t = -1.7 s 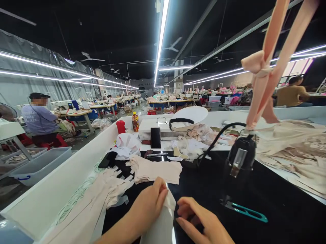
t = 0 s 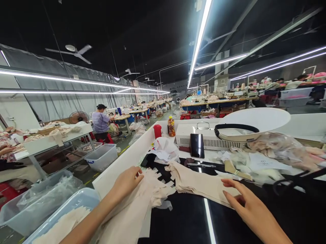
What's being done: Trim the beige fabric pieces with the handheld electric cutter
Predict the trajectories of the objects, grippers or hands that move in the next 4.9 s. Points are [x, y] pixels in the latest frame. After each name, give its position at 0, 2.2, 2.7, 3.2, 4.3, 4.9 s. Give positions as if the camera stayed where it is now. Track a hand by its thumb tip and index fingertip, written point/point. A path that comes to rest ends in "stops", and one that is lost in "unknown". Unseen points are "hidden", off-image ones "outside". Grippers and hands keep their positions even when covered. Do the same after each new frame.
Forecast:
beige fabric piece: [131, 207] [206, 242] outside [197, 240] [201, 232] [203, 234]
left hand: [143, 176]/[142, 176] [210, 224]/[208, 231] [209, 220]/[204, 229] [201, 200]/[185, 212] outside outside

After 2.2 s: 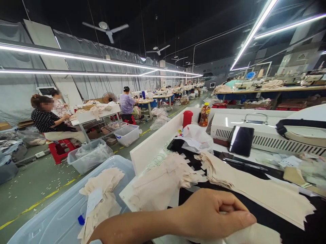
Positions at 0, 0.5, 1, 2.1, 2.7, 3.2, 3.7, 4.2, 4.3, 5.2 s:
beige fabric piece: [244, 235] [242, 236] [229, 228] [230, 222] [237, 225] [221, 221] [226, 224] stops
left hand: [256, 222]/[247, 226] [252, 217]/[240, 222] [243, 196]/[216, 200] outside [228, 232]/[230, 238] outside outside outside outside outside

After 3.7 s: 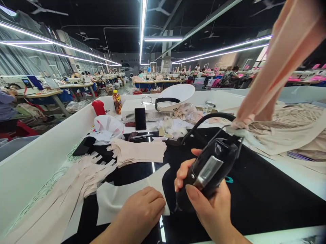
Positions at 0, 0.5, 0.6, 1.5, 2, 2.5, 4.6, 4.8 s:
black handheld electric cutter: [210, 169] [203, 172] [202, 172] [201, 174] [200, 173] [201, 171] [213, 153] [214, 153]
beige fabric piece: [132, 198] [133, 198] [133, 198] [133, 198] [133, 199] [133, 199] [128, 210] [128, 209]
left hand: [163, 203]/[165, 210] [162, 207]/[170, 212] [161, 208]/[170, 213] [165, 207]/[172, 214] [165, 210]/[171, 218] [165, 209]/[170, 216] [166, 223]/[170, 221] [176, 211]/[178, 204]
right hand: [186, 178]/[193, 156] [184, 185]/[191, 157] [184, 185]/[191, 158] [184, 188]/[191, 162] [184, 187]/[191, 161] [185, 183]/[193, 159] [190, 159]/[198, 152] [190, 158]/[198, 155]

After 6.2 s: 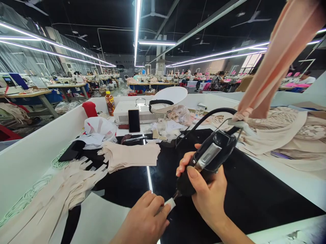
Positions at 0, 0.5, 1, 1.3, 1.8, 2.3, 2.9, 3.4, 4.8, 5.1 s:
black handheld electric cutter: [208, 159] [202, 159] [203, 158] [201, 158] [200, 158] [200, 158] [207, 164] [217, 172] [221, 171] [206, 168]
left hand: [166, 218]/[170, 207] [168, 217]/[171, 208] [172, 219]/[175, 205] [172, 219]/[174, 205] [172, 219]/[173, 204] [173, 220]/[174, 203] [171, 220]/[174, 204] [164, 221]/[167, 213] [170, 223]/[174, 217] [169, 221]/[173, 218]
right hand: [187, 164]/[194, 157] [181, 165]/[188, 161] [181, 162]/[188, 157] [179, 163]/[187, 158] [179, 163]/[187, 158] [179, 163]/[186, 160] [185, 169]/[193, 156] [193, 176]/[201, 163] [194, 175]/[202, 167] [183, 173]/[192, 161]

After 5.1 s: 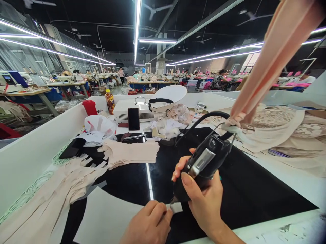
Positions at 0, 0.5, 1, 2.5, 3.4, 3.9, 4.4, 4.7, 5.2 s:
black handheld electric cutter: [203, 164] [210, 164] [212, 165] [221, 178] [231, 195] [235, 199] [229, 188] [228, 191] [225, 193]
beige fabric piece: [122, 217] [122, 217] [122, 216] [126, 216] [127, 214] [130, 213] [129, 212] [127, 214] [126, 213]
left hand: [167, 216]/[171, 213] [168, 218]/[171, 213] [167, 218]/[172, 216] [141, 217]/[157, 206] [158, 224]/[163, 209] outside/[172, 215] outside/[171, 218] [165, 240]/[168, 218] outside/[166, 221]
right hand: [180, 169]/[190, 158] [186, 167]/[196, 154] [189, 168]/[197, 155] [194, 181]/[205, 163] [200, 194]/[210, 177] [202, 197]/[210, 178] [199, 188]/[210, 172] [197, 190]/[209, 175] [192, 191]/[202, 185]

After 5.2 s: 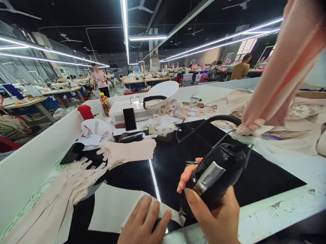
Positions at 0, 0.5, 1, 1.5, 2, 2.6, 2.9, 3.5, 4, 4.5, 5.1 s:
black handheld electric cutter: [213, 179] [213, 180] [203, 166] [188, 165] [183, 164] [189, 173] [192, 175] [193, 169] [183, 166] [175, 164] [171, 161]
left hand: [168, 243]/[168, 212] outside/[170, 210] [168, 222]/[172, 210] [166, 220]/[171, 211] [164, 223]/[170, 216] outside/[160, 208] [155, 228]/[161, 215] [160, 222]/[163, 213] [155, 225]/[163, 216] stops
right hand: [184, 181]/[193, 174] [185, 182]/[198, 166] [180, 172]/[189, 155] [169, 169]/[178, 156] [164, 168]/[172, 157] [167, 179]/[177, 162] [165, 184]/[176, 166] [170, 175]/[181, 158] [162, 175]/[172, 158] [156, 170]/[166, 160] [152, 167]/[162, 157]

